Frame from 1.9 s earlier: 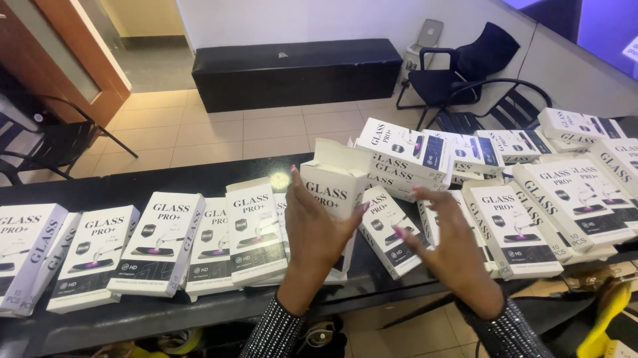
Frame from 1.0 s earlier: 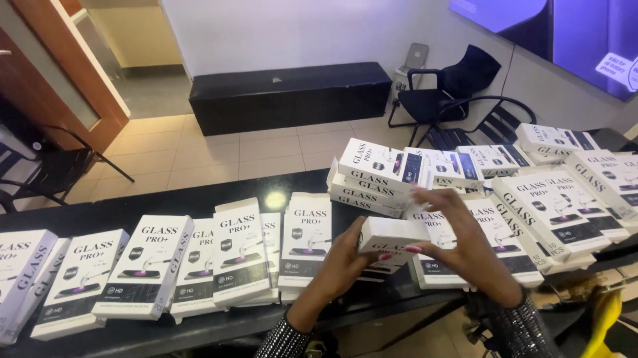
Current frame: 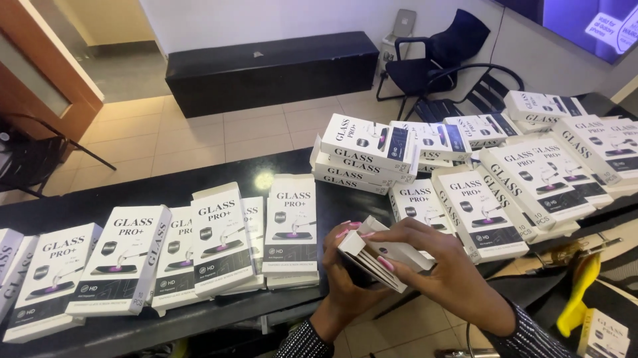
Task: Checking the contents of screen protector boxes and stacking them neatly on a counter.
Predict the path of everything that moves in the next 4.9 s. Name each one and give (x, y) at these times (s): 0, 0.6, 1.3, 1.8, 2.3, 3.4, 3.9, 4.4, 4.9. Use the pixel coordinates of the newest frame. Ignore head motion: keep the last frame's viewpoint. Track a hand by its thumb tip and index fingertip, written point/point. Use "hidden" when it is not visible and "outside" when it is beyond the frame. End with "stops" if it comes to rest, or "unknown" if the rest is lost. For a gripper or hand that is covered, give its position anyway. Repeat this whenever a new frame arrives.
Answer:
white Glass Pro+ box: (291, 224) (291, 224) (291, 224) (291, 224) (294, 221) (351, 248) stops
white Glass Pro+ box: (377, 261) (377, 250) (356, 233) (358, 279) (358, 279) (358, 279) (358, 279) (358, 279) hidden
white Glass Pro+ box: (292, 279) (292, 279) (292, 279) (292, 279) hidden (304, 210) (293, 237) (286, 227) (264, 200)
flat Pro+ Glass screen protector packet: hidden hidden (471, 158) (413, 223) (426, 254) (428, 254) (356, 176) (340, 156) (316, 249)
left hand: (401, 276)/(343, 237) (407, 263)/(341, 231) (395, 226)/(341, 194) (396, 243)/(384, 225) (327, 222)/(290, 190) (331, 218)/(285, 185) (340, 237)/(300, 219) (335, 241)/(289, 209) (313, 227)/(268, 199)
right hand: (384, 262)/(368, 238) (384, 261)/(381, 239) (533, 126)/(534, 137) (426, 193)/(439, 194) (447, 231)/(450, 226) (451, 234)/(460, 222) (374, 162)/(398, 139) (347, 140)/(368, 115) (328, 206)/(333, 200)

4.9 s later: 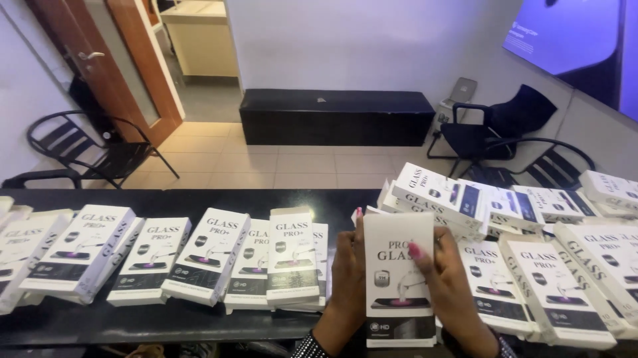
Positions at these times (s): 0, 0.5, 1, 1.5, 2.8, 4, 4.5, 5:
white Glass Pro+ box: (361, 224) (380, 240) (385, 253) (398, 242) (404, 245) (395, 245) stops
flat Pro+ Glass screen protector packet: (400, 278) (414, 266) (442, 293) (460, 191) (422, 183) (401, 187) (405, 190) (404, 221)
left hand: (390, 260)/(358, 225) (400, 276)/(358, 222) (420, 267)/(358, 221) (438, 253)/(375, 203) (430, 254)/(371, 202) (429, 260)/(364, 209) (430, 255)/(365, 208) (431, 255)/(365, 209)
right hand: (419, 241)/(420, 237) (422, 253)/(424, 241) (460, 279)/(459, 257) (482, 175)/(499, 166) (437, 153)/(446, 150) (415, 179)/(424, 171) (415, 189)/(431, 183) (419, 218)/(422, 201)

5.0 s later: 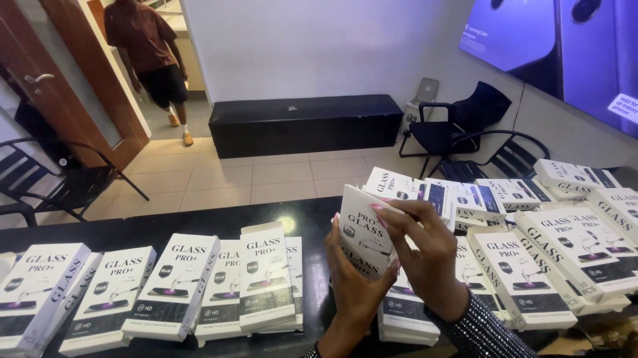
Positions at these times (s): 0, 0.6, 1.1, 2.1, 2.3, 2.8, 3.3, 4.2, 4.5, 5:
white Glass Pro+ box: (365, 257) (365, 252) (371, 260) (363, 267) (366, 268) (366, 273) (364, 273) (362, 271) (367, 272) (368, 271)
left hand: (401, 257)/(334, 217) (387, 258)/(334, 220) (387, 268)/(358, 235) (373, 273)/(345, 245) (371, 273)/(355, 255) (360, 267)/(355, 260) (361, 267)/(343, 235) (362, 264)/(349, 236) (363, 264)/(349, 237) (364, 262)/(355, 244)
right hand: (385, 222)/(385, 205) (372, 263)/(372, 250) (374, 266)/(370, 252) (398, 266)/(420, 246) (396, 267)/(404, 244) (384, 248)/(397, 232) (372, 262)/(371, 251) (369, 263)/(370, 253) (394, 261)/(376, 254) (390, 272)/(379, 259)

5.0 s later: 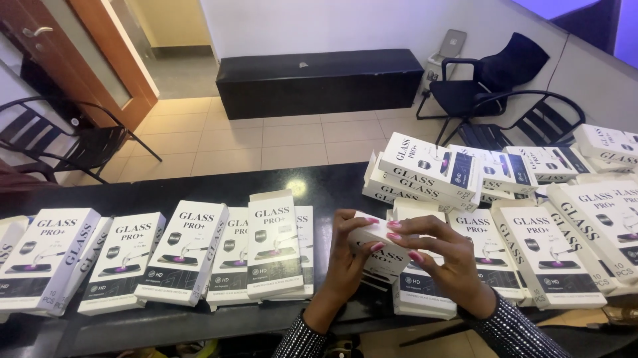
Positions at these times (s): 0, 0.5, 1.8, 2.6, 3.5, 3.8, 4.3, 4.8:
white Glass Pro+ box: (423, 266) (423, 266) (423, 266) (406, 254) (373, 264) (365, 264) (369, 264) (364, 265)
white Glass Pro+ box: (382, 251) (382, 249) (351, 272) (356, 261) (369, 290) stops
left hand: (377, 241)/(368, 221) (376, 251)/(357, 217) (340, 284)/(311, 238) (386, 311)/(373, 259) (356, 251)/(341, 222) (358, 248)/(339, 212) (364, 251)/(345, 208) (366, 254)/(342, 205)
right hand: (407, 254)/(395, 240) (393, 267)/(402, 220) (362, 238)/(367, 206) (398, 270)/(431, 212) (426, 235)/(414, 203) (382, 235)/(382, 222) (369, 230)/(372, 220) (368, 230)/(370, 223)

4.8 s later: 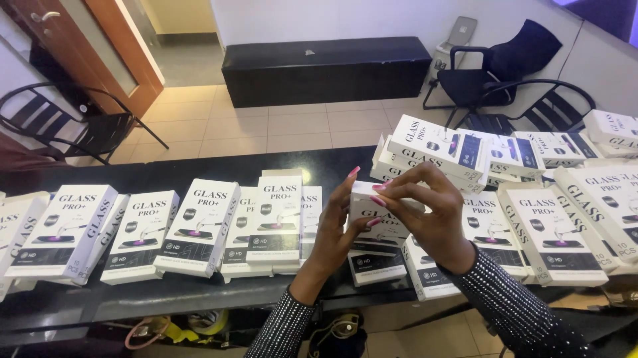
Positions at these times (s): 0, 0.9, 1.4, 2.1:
left hand: (377, 221)/(355, 174) (375, 212)/(371, 180) (375, 190)/(381, 183) (382, 203)/(369, 178)
right hand: (380, 198)/(382, 190) (399, 195)/(394, 183) (398, 196)/(393, 186) (415, 219)/(422, 182)

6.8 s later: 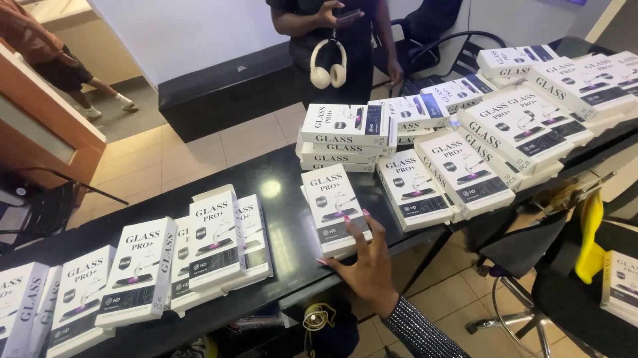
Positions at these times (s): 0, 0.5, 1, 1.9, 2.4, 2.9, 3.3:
pair of stacked white Glass Pro+ boxes: (346, 126) (346, 126) (347, 128) (348, 126) (361, 118) (395, 129) (395, 152)
right hand: (321, 263)/(346, 220) (385, 166)/(383, 114) (377, 158)/(355, 106) (374, 160)/(361, 111) (383, 149)/(373, 101) (419, 180)/(410, 111) (405, 192)/(415, 139)

